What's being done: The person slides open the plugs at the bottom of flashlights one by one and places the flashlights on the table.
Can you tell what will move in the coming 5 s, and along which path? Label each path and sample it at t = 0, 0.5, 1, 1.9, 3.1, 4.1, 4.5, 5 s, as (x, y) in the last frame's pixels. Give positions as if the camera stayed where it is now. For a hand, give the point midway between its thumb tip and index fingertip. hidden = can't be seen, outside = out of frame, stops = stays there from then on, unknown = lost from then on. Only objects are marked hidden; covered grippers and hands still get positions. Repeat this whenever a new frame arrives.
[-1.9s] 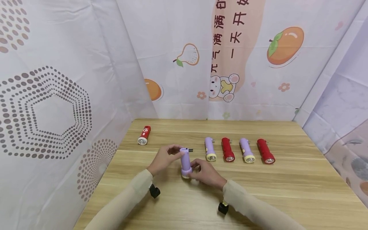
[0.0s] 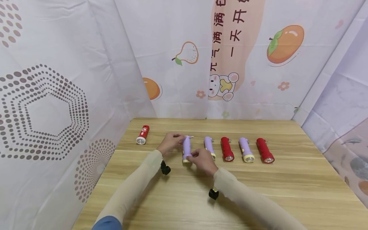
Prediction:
left hand: (184, 138) (184, 137) (185, 138) (188, 141) (178, 149) (175, 154) (167, 147) (151, 135)
right hand: (187, 159) (187, 158) (187, 157) (188, 158) (193, 157) (194, 165) (186, 163) (171, 159)

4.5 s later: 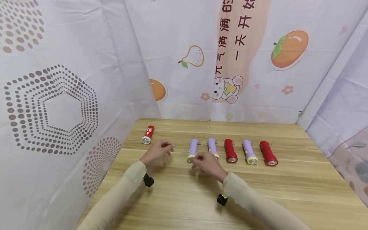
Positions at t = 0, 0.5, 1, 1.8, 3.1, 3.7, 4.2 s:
left hand: (172, 147) (157, 134) (141, 126) (136, 130) (145, 130) (147, 130) (149, 131)
right hand: (190, 162) (176, 158) (163, 156) (157, 151) (149, 145) stops

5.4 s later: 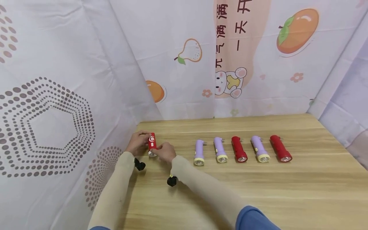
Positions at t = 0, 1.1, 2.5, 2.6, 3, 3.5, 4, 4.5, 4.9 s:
red flashlight with white emblem: (152, 144) (166, 157) (183, 167) (184, 168) (187, 170) (192, 173) (193, 175) stops
left hand: (147, 134) (160, 145) (178, 156) (178, 156) (182, 160) (187, 165) (190, 170) (189, 175) (188, 170)
right hand: (151, 152) (166, 167) (184, 179) (184, 180) (187, 181) (192, 183) stops

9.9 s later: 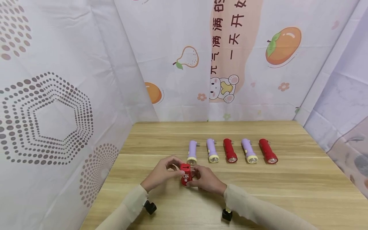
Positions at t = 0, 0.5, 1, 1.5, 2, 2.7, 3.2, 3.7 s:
red flashlight with white emblem: (186, 175) (186, 175) (184, 175) (179, 171) (174, 165) (172, 154) (171, 151) hidden
left hand: (182, 170) (183, 171) (181, 170) (175, 162) (169, 154) (168, 143) (167, 141) unknown
right hand: (185, 181) (186, 183) (183, 183) (179, 180) (175, 177) (171, 166) (169, 160) unknown

